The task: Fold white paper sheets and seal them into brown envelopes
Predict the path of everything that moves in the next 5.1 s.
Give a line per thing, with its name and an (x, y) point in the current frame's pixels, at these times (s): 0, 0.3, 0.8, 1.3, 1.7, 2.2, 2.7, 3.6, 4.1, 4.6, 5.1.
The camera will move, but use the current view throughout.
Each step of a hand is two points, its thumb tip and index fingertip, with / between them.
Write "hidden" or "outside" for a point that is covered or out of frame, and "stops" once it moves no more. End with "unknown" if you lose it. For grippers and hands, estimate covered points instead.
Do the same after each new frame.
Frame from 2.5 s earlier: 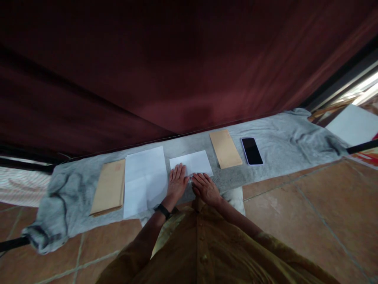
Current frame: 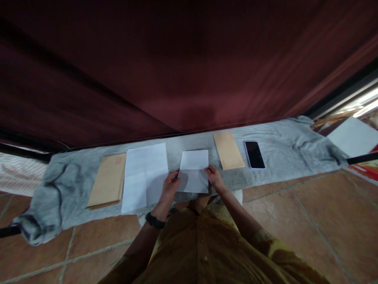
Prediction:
folded white paper sheet: (194, 170) (194, 170) (192, 170) (192, 171) (193, 170) (192, 165) (191, 162) stops
left hand: (182, 178)/(179, 174) (181, 179)/(179, 172) (180, 180)/(179, 175) (183, 181)/(181, 178) (175, 182)/(177, 175) (178, 179)/(182, 174) (180, 171)/(180, 174) (180, 169)/(179, 173) (180, 170)/(179, 173) (180, 170)/(179, 168) (201, 181)/(196, 167)

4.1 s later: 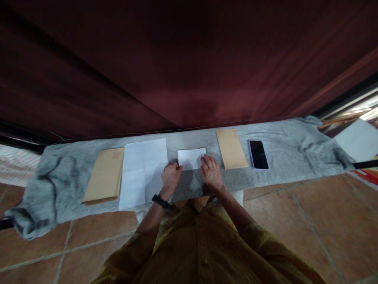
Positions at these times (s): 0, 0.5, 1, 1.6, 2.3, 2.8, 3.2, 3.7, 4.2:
left hand: (181, 167)/(179, 170) (180, 167)/(179, 166) (202, 180)/(198, 165) (202, 182)/(197, 166) (194, 180)/(189, 166) (200, 170)/(200, 158) (192, 169)/(188, 158) stops
right hand: (202, 168)/(201, 160) (198, 171)/(197, 161) (199, 171)/(197, 162) (200, 177)/(198, 166) (203, 177)/(202, 165) (203, 176)/(202, 166) (204, 176)/(202, 166) (192, 168)/(190, 160) (196, 165)/(196, 155)

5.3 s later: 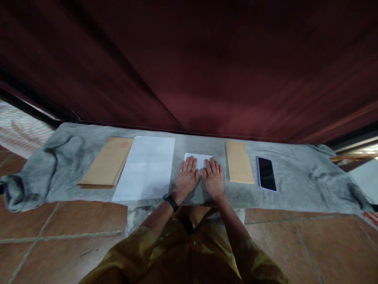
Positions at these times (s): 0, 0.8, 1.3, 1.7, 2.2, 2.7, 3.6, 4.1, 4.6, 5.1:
left hand: (198, 171)/(196, 160) (191, 173)/(188, 161) (202, 185)/(201, 171) (201, 186)/(201, 173) (200, 187)/(198, 173) unknown
right hand: (204, 171)/(206, 161) (210, 172)/(211, 163) (212, 173)/(212, 163) (199, 180)/(197, 169) (200, 175)/(199, 166) (204, 168)/(203, 159) (197, 168)/(197, 158) (202, 169)/(201, 160) (202, 169)/(203, 159) (209, 167)/(209, 158)

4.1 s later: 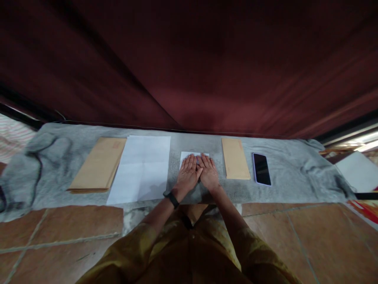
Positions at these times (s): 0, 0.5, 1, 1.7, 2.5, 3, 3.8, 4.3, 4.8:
left hand: (200, 169)/(196, 158) (190, 169)/(186, 156) (186, 171)/(182, 158) (185, 171)/(182, 159) (187, 174)/(186, 162) (197, 188)/(196, 174) (197, 190)/(196, 176) (196, 192)/(193, 176) (200, 191)/(198, 175)
right hand: (199, 168)/(197, 158) (199, 167)/(199, 158) (206, 165)/(206, 156) (207, 159)/(205, 153) (211, 165)/(212, 167) (210, 171)/(209, 168) (200, 187)/(199, 176) (205, 187)/(204, 175) (206, 187)/(204, 175)

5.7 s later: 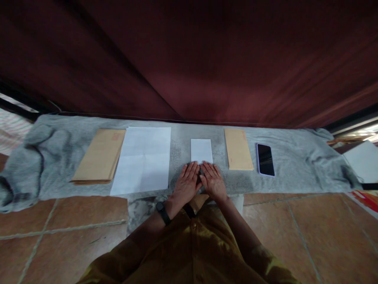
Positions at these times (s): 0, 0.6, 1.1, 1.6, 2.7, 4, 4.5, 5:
folded white paper sheet: (201, 152) (201, 152) (201, 152) (201, 152) (201, 152) (204, 155) (201, 160) (201, 161)
left hand: (201, 182)/(199, 167) (199, 182)/(195, 167) (201, 180)/(196, 165) (202, 173)/(196, 159) (200, 166)/(200, 154) (194, 160)/(196, 160) (193, 165)/(191, 161) (189, 165)/(184, 154)
right hand: (201, 177)/(200, 165) (204, 177)/(203, 166) (206, 177)/(205, 166) (206, 177)/(206, 166) (209, 165)/(211, 155) (218, 163)/(217, 158) (214, 167)/(214, 163) (214, 168)/(215, 162)

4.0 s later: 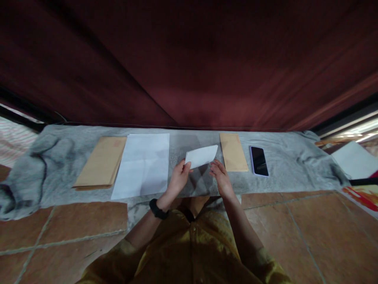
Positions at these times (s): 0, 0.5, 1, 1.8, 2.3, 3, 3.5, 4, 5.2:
left hand: (191, 162)/(193, 162) (191, 168)/(189, 164) (187, 169)/(182, 158) (202, 186)/(199, 171) (196, 187)/(199, 172) (198, 195)/(196, 175) (198, 195)/(193, 175) (192, 192)/(188, 174) (195, 194)/(190, 178)
right hand: (214, 165)/(213, 160) (211, 169)/(211, 166) (211, 171)/(212, 165) (211, 171)/(212, 164) (193, 183)/(191, 171) (196, 186)/(196, 173) (204, 187)/(204, 173) (209, 187)/(210, 172) (185, 171)/(183, 161)

